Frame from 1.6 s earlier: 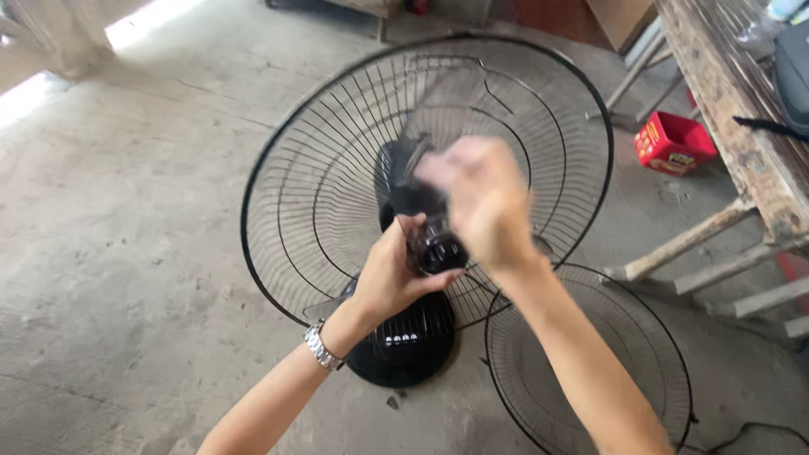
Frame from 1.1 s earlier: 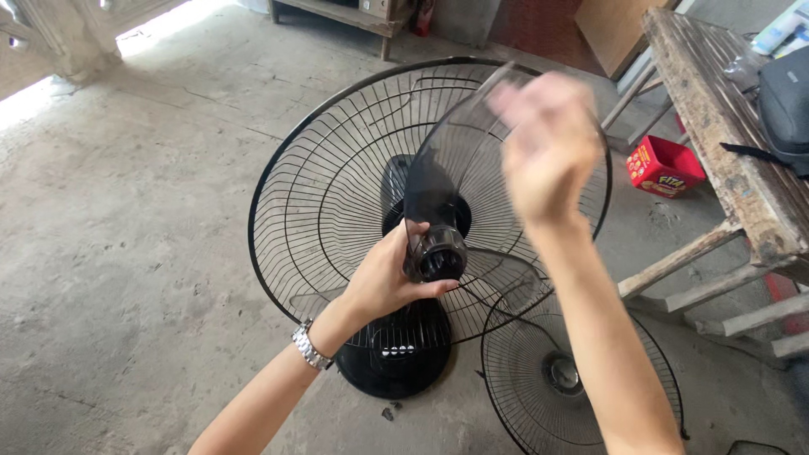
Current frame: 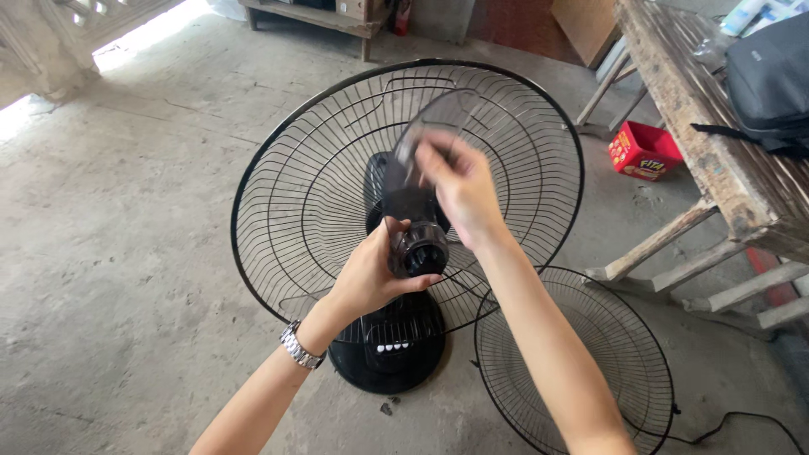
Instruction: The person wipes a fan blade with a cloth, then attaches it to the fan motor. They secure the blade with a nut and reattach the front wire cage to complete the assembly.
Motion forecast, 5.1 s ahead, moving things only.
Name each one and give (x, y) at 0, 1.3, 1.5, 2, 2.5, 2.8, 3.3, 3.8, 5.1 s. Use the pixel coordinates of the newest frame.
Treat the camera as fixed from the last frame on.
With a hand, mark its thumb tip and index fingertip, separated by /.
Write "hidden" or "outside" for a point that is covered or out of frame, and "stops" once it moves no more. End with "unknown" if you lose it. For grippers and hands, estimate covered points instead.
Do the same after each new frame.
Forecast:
small dirty cloth: hidden (448, 249) (496, 250) (460, 230) (461, 242) (449, 240) (465, 238) (423, 284) (386, 329)
left hand: (436, 283)/(405, 227) (434, 284)/(403, 225) (441, 279)/(404, 228) (433, 273)/(389, 238) (434, 274)/(393, 238) (428, 273)/(387, 240) (420, 275)/(384, 236) (379, 304)/(403, 302) (362, 294)/(399, 310)
right hand: (420, 158)/(410, 146) (471, 263)/(455, 251) (508, 262)/(501, 255) (471, 236)/(471, 232) (469, 261)/(460, 244) (464, 258)/(456, 240) (475, 255)/(470, 243) (436, 299)/(427, 290) (397, 343)/(384, 332)

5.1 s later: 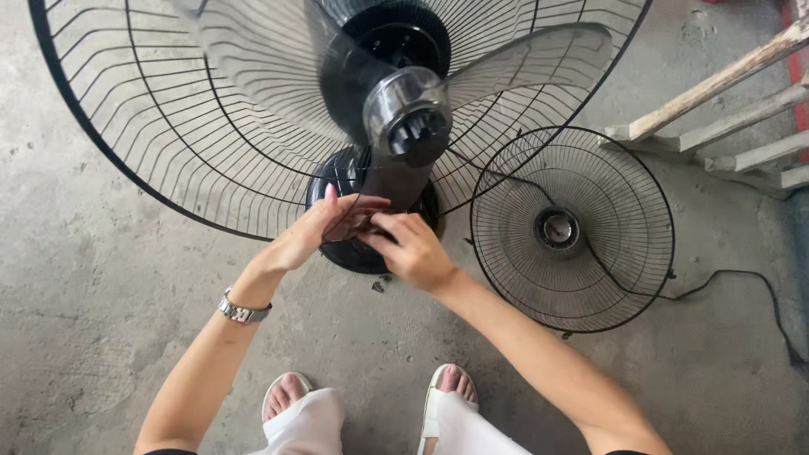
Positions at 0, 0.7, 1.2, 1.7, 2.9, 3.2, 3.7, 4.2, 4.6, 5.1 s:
front wire fan cage: (566, 229) (566, 229) (566, 229) (566, 229) (566, 229) (566, 229) (566, 229) (596, 232) (724, 264) (644, 178)
translucent fan blade: (407, 114) (400, 116) (407, 115) (408, 110) (400, 112) (382, 126) stops
small dirty cloth: (367, 225) (374, 222) (410, 211) (388, 207) (391, 237) (453, 256) (444, 263) (436, 269) (430, 274) (430, 274)
left hand: (329, 187)/(381, 201) (345, 195)/(384, 205) (353, 199)/(387, 204) (339, 191)/(387, 200) (347, 203)/(375, 196) (367, 231)/(352, 222) (462, 297)/(491, 275) (526, 286)/(533, 286) (622, 140)/(619, 177) (348, 80)/(379, 124)
right hand: (381, 239)/(365, 229) (387, 232)/(381, 227) (417, 235)/(404, 223) (384, 242)/(378, 229) (402, 271)/(390, 253) (454, 262)/(448, 251) (467, 316)/(467, 301) (516, 358)/(509, 349) (632, 323)/(613, 311) (703, 268)/(677, 236)

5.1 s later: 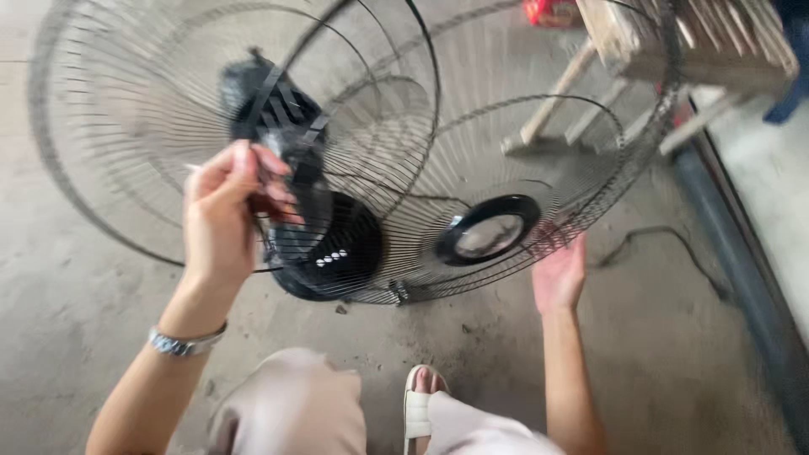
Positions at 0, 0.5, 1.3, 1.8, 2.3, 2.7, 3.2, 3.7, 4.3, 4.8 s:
front wire fan cage: (461, 171) (330, 149) (266, 153) (298, 158) (280, 152) (270, 149) (272, 154) (264, 152) (267, 151) (289, 154)
left hand: (243, 149)/(274, 173) (22, 183)/(77, 209) (65, 239)/outside (185, 201)/(90, 167) (183, 219)/(83, 189) (169, 220)/(96, 202) (186, 236)/(119, 225) (196, 248)/(144, 242) (197, 253)/(147, 248) (203, 258)/(162, 254)
right hand: (585, 236)/(563, 216) (506, 193)/(483, 197) outside/(443, 1) outside/(380, 3) outside/(351, 2) outside outside outside (460, 44)/(458, 37) (439, 90)/(430, 90)

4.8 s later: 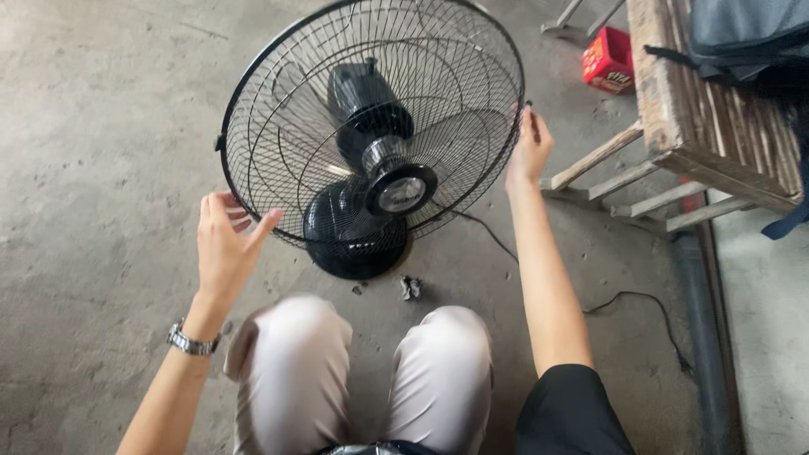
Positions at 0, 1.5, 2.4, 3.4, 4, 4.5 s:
black electric fan: (373, 142) (373, 142) (385, 155) (383, 156) (381, 155) (392, 156)
front wire fan cage: (379, 136) (357, 142) (382, 147) (386, 156) (391, 155) (372, 156)
left hand: (277, 213)/(239, 199) (237, 227)/(203, 186) (267, 173)/(219, 146) (211, 156)/(215, 162) (215, 164)/(213, 161) (227, 173)/(253, 156)
right hand: (528, 112)/(517, 108) (518, 119)/(513, 114) (523, 135)/(530, 123) (530, 135)/(526, 129) (531, 136)/(530, 128) (546, 145)/(542, 138)

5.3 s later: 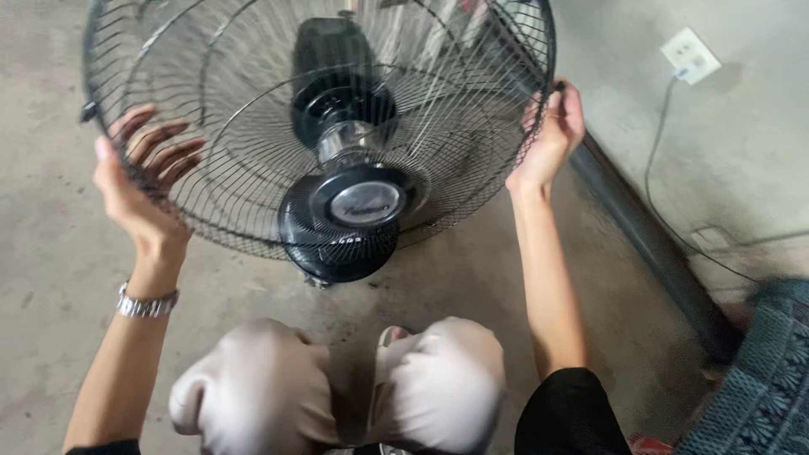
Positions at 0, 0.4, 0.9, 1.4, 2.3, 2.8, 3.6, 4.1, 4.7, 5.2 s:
black electric fan: (344, 126) (444, 132) (542, 153) (601, 188) (637, 226) (635, 261) (629, 253) (634, 277) (632, 271) (646, 325)
front wire fan cage: (335, 133) (454, 135) (548, 155) (608, 197) (633, 226) (628, 265) (635, 265) (653, 290) (644, 283) (664, 340)
left hand: (98, 147)/(149, 116) (270, 94)/(306, 84) (417, 48)/(446, 58) (516, 68)/(540, 86) (566, 101)/(587, 105) (674, 186)/(714, 130) (655, 154)/(683, 119) (587, 152)/(598, 158) (562, 151)/(574, 156) (517, 224)/(531, 236)
right hand: (556, 92)/(551, 82) (637, 148)/(627, 143) (723, 262)/(719, 254) (801, 391)/(793, 379) outside outside outside outside outside outside

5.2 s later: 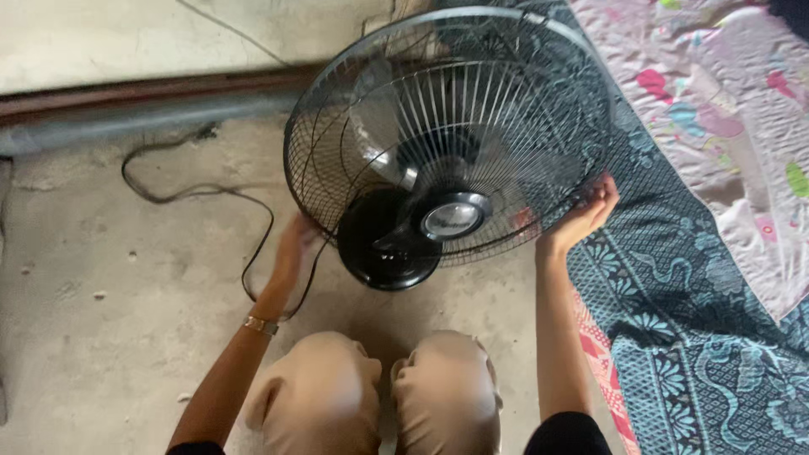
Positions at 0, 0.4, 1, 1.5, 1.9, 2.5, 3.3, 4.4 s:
black electric fan: (436, 158) (446, 156) (443, 157) (441, 152) (437, 148) (455, 150) (447, 153) (451, 144)
front wire fan cage: (449, 152) (466, 150) (463, 153) (457, 149) (448, 142) (474, 149) (466, 147) (462, 136)
left hand: (295, 214)/(310, 203) (355, 243)/(367, 241) (358, 245)/(365, 239) (360, 236)/(367, 229) (313, 227)/(314, 219) (409, 133)/(358, 34) (411, 144)/(362, 51) (334, 181)/(277, 110)
right hand: (602, 195)/(600, 177) (587, 207)/(566, 194) (585, 204)/(563, 188) (586, 203)/(566, 186) (570, 224)/(562, 210) (496, 238)/(492, 232) (514, 245)/(504, 234) (601, 209)/(625, 180)

